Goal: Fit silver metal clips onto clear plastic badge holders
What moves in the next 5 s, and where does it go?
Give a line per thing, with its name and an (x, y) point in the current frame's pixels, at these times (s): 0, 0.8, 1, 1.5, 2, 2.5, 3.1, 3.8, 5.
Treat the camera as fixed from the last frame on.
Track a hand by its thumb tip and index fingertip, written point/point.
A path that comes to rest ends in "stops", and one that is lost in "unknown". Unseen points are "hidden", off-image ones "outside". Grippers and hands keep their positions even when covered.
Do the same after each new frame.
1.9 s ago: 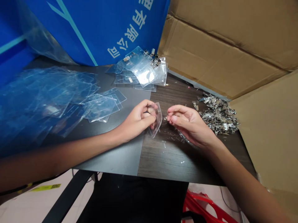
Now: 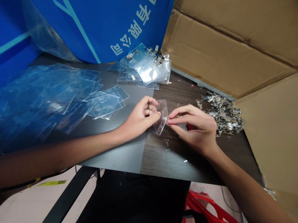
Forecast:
clear plastic badge holder: (160, 116) (160, 116) (160, 116) (159, 117) (160, 119) (160, 120) (160, 120) (160, 108) (146, 69)
silver metal clip: (167, 119) (171, 115) (173, 117) (175, 117) (176, 119) (177, 120) (175, 116) (170, 97) (155, 54)
left hand: (161, 115)/(157, 107) (170, 118)/(159, 106) (170, 117)/(158, 105) (171, 117)/(156, 107) (171, 117)/(157, 110) (172, 117)/(157, 113) (171, 115)/(158, 112) (162, 103)/(152, 105) (166, 121)/(158, 125)
right hand: (168, 122)/(166, 125) (170, 118)/(172, 116) (168, 120)/(173, 119) (166, 123)/(174, 116) (164, 127)/(173, 118) (165, 123)/(173, 118) (168, 122)/(170, 115) (172, 107)/(180, 95) (148, 63)/(148, 56)

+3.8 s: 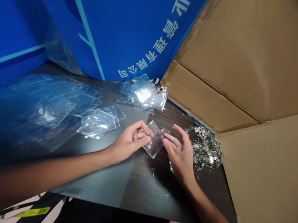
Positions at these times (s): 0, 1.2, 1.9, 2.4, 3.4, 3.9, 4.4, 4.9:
clear plastic badge holder: (153, 139) (147, 99) hidden hidden hidden hidden hidden hidden
silver metal clip: (163, 131) (156, 89) hidden hidden hidden hidden hidden hidden
clear plastic badge holder: hidden hidden hidden hidden hidden (101, 120) (128, 116) (151, 132)
small stack of badge holders with clips: hidden hidden (141, 127) (147, 117) (155, 117) stops
left hand: (155, 137)/(147, 136) (156, 154)/(148, 155) (150, 161)/(155, 154) (150, 149)/(153, 136) (149, 146)/(151, 135) (145, 146)/(152, 131) unknown
right hand: (164, 140)/(172, 127) (149, 95)/(150, 89) (143, 128)/(144, 122) (152, 127)/(148, 121) (115, 98)/(117, 95) (104, 132)/(102, 123) (138, 124)/(131, 125) (180, 130)/(178, 124)

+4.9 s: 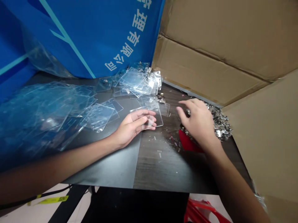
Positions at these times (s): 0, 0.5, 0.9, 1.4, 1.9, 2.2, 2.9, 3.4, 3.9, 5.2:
clear plastic badge holder: (148, 116) (152, 120) (155, 128) (156, 121) (153, 125) (155, 121) (152, 122) (150, 124) (149, 125) (153, 122)
silver metal clip: hidden hidden (170, 116) (177, 121) (169, 132) (169, 134) (157, 130) (155, 131) (155, 130) (160, 131)
left hand: (152, 118)/(155, 115) (158, 128)/(159, 125) (159, 127)/(157, 131) (148, 124)/(162, 115) (158, 134)/(159, 117) (152, 130)/(157, 116) (149, 129)/(153, 111) (150, 128)/(155, 114) (151, 129)/(154, 114) (156, 128)/(153, 113)
right hand: (179, 109)/(177, 105) (195, 113)/(193, 109) (174, 117)/(165, 110) (170, 120)/(169, 122) (158, 131)/(155, 135) (155, 132)/(154, 134) (154, 131)/(150, 138) (153, 134)/(153, 142) (153, 132)/(154, 138) (157, 135)/(157, 142)

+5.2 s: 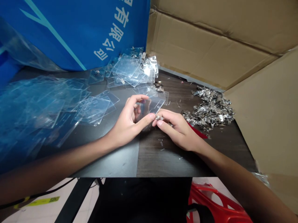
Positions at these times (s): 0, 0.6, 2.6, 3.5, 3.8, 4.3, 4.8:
clear plastic badge holder: hidden hidden hidden (97, 109) (97, 113) (140, 113) (150, 110)
silver metal clip: hidden hidden hidden (184, 112) (182, 110) (178, 106) hidden
right hand: (156, 121)/(156, 129) (156, 119)/(160, 130) (175, 99)/(174, 100) (184, 116)/(182, 112) (181, 114)/(183, 114) (178, 109)/(176, 106) (157, 110)/(159, 120)

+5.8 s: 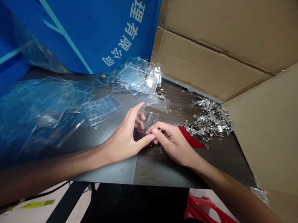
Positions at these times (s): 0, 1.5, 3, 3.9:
clear plastic badge holder: (147, 126) (142, 129) (144, 129) (142, 124)
silver metal clip: hidden (157, 129) (152, 134) (155, 133)
left hand: (153, 131)/(146, 106) (145, 128)/(149, 117) (149, 127)/(149, 114) (148, 128)/(145, 110)
right hand: (152, 129)/(150, 138) (156, 130)/(146, 130) (150, 135)/(146, 142) (147, 137)/(149, 142)

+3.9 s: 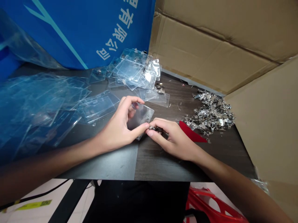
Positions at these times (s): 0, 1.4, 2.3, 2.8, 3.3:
clear plastic badge holder: (141, 120) (134, 42) hidden hidden hidden
flat red scrap: (190, 133) (190, 133) (185, 136) hidden hidden
left hand: (147, 124)/(143, 105) (132, 40)/(132, 32) (115, 79)/(113, 82) (102, 114)/(105, 99) (98, 114)/(106, 106)
right hand: (146, 133)/(148, 138) (156, 117)/(156, 106) (184, 128)/(184, 132) unknown

